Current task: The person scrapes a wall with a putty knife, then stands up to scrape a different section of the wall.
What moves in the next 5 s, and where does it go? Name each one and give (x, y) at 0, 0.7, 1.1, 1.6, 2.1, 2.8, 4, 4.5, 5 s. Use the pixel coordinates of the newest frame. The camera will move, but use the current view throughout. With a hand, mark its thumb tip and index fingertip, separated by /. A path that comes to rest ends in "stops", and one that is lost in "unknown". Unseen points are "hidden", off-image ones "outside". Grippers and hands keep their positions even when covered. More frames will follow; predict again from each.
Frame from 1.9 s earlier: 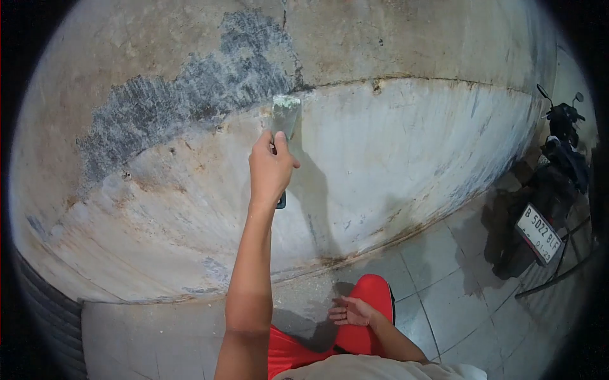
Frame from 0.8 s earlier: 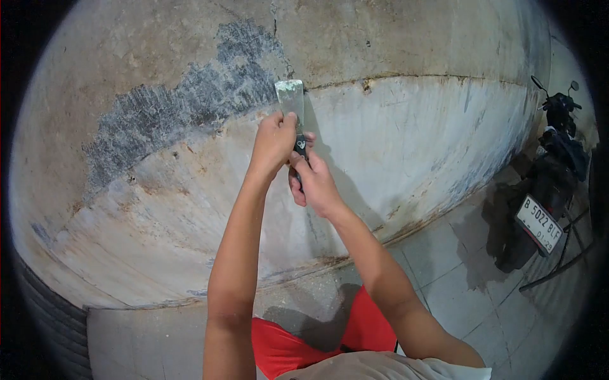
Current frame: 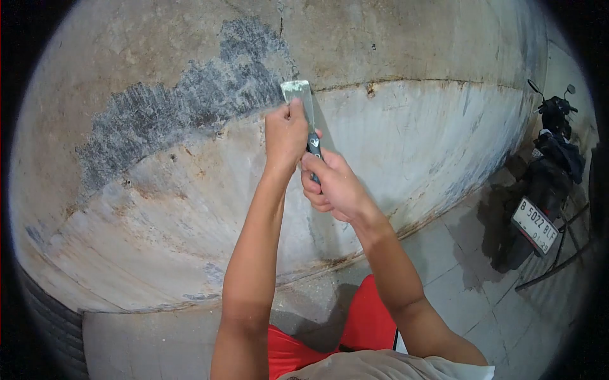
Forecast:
putty knife with dark handle: (307, 124) (311, 102) (314, 116) (313, 106) (303, 102) (299, 93) (286, 97) (279, 95) (257, 118)
left hand: (299, 96)/(310, 118) (301, 76)/(311, 99) (306, 85)/(317, 105) (300, 78)/(314, 98) (294, 74)/(305, 93) (286, 69)/(299, 92) (273, 69)/(285, 91) (265, 69)/(279, 88) (244, 84)/(259, 105)
right hand: (306, 155)/(308, 165) (309, 134)/(313, 146) (312, 142)/(314, 154) (309, 135)/(313, 148) (301, 133)/(308, 146) (296, 123)/(303, 137) (279, 126)/(288, 141) (272, 123)/(279, 138) (251, 147)/(257, 161)

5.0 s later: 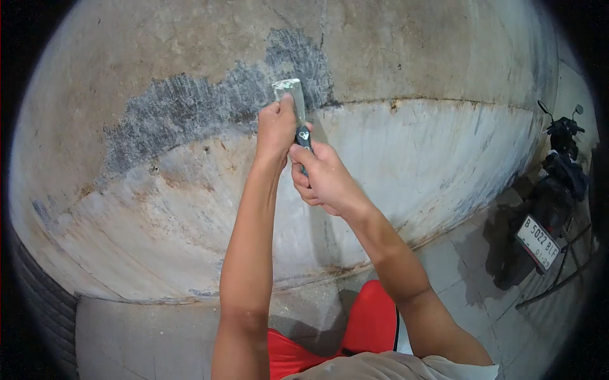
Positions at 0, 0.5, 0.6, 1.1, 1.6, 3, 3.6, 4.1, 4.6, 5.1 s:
putty knife with dark handle: (300, 121) (303, 108) (302, 108) (290, 100) (282, 93) (276, 99) (265, 96) (261, 87) (250, 105) (239, 87)
left hand: (288, 89)/(299, 109) (293, 78)/(303, 100) (291, 79)/(301, 102) (276, 76)/(293, 93) (269, 68)/(284, 84) (259, 68)/(276, 84) (251, 68)/(268, 83) (242, 65)/(262, 79) (236, 76)/(258, 87) (228, 69)/(248, 80)
right hand: (294, 145)/(299, 158) (297, 131)/(302, 144) (296, 130)/(301, 143) (287, 130)/(294, 145) (277, 120)/(283, 133) unknown

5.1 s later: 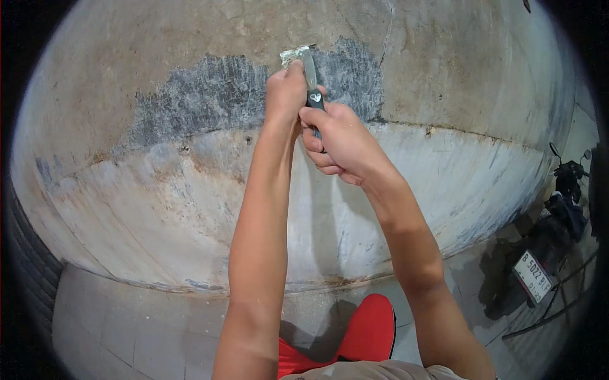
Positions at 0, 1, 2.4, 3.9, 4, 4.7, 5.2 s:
putty knife with dark handle: (311, 85) (296, 91) (276, 89) (255, 88) (250, 81) (242, 89) (219, 81)
left hand: (298, 64)/(314, 81) (283, 69)/(299, 85) (264, 64)/(281, 79) (244, 63)/(262, 77) (242, 56)/(257, 70) (229, 61)/(248, 74) (214, 62)/(232, 71)
right hand: (307, 114)/(311, 129) (292, 126)/(300, 142) (269, 119)/(277, 133) (250, 121)/(257, 134) (244, 113)/(251, 127) (233, 115)/(240, 129) (207, 113)/(215, 128)

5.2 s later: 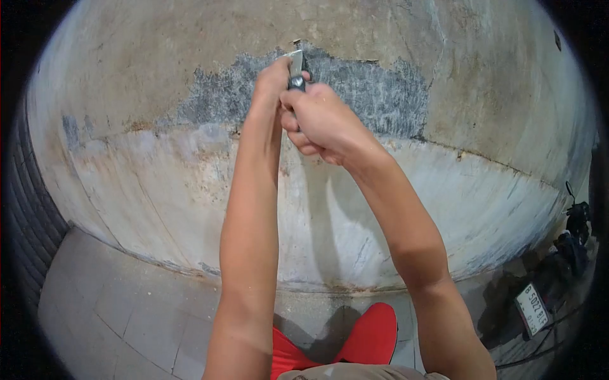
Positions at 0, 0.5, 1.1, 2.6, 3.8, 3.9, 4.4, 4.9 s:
putty knife with dark handle: (296, 75) (306, 88) (302, 85) (348, 318) (355, 71) (372, 53) (315, 37) (320, 43)
left hand: (287, 57)/(301, 69) (295, 59)/(307, 74) (291, 54)/(303, 69) (233, 374)/(230, 370) outside outside (285, 59)/(311, 83) (301, 55)/(324, 60)
right hand: (289, 102)/(297, 116) (300, 106)/(307, 120) (292, 102)/(298, 116) (349, 328)/(353, 326) (372, 81)/(381, 78) (377, 55)/(386, 56) (332, 32)/(335, 43) (328, 23)/(325, 30)

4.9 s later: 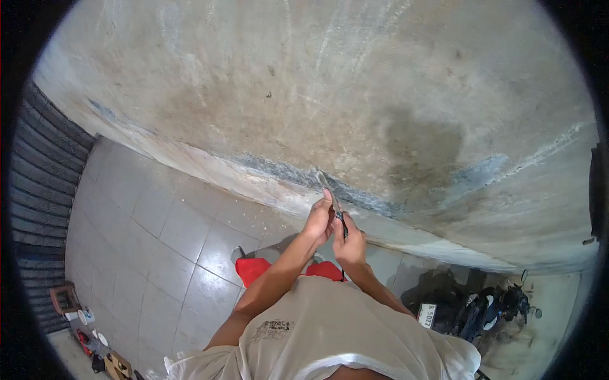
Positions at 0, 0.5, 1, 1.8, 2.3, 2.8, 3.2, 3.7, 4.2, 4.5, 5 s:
putty knife with dark handle: (335, 204) (330, 203) (319, 203) (321, 201) (319, 199) (320, 205) (310, 200) (307, 199) (312, 201) (309, 198) (309, 195)
left hand: (325, 187)/(337, 202) (316, 181)/(329, 194) (313, 176)/(323, 187) (312, 179)/(319, 191) (302, 172)/(316, 185) (306, 183)/(321, 194) (307, 184)/(314, 196) stops
right hand: (338, 218)/(341, 204) (334, 220)/(339, 208) (323, 217)/(331, 204) (323, 217)/(324, 209) (322, 209)/(325, 197) (329, 219)/(329, 215) (305, 211)/(303, 210) (303, 206)/(303, 198) (307, 213)/(309, 204) (306, 210)/(307, 204) (307, 206)/(306, 201)

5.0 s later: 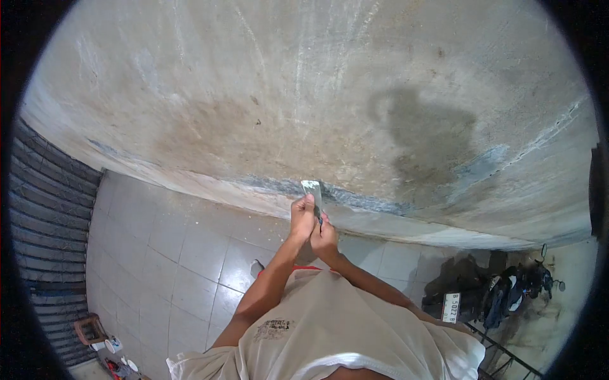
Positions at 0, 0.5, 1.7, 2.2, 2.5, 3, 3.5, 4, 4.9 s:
right hand: (316, 218)/(315, 213) (320, 223)/(318, 224) (321, 221)/(322, 212) (323, 222)/(326, 212) (319, 222)/(322, 211) (315, 221)/(318, 213) (304, 221)/(298, 231) (301, 215)/(292, 228) (302, 216)/(294, 228)

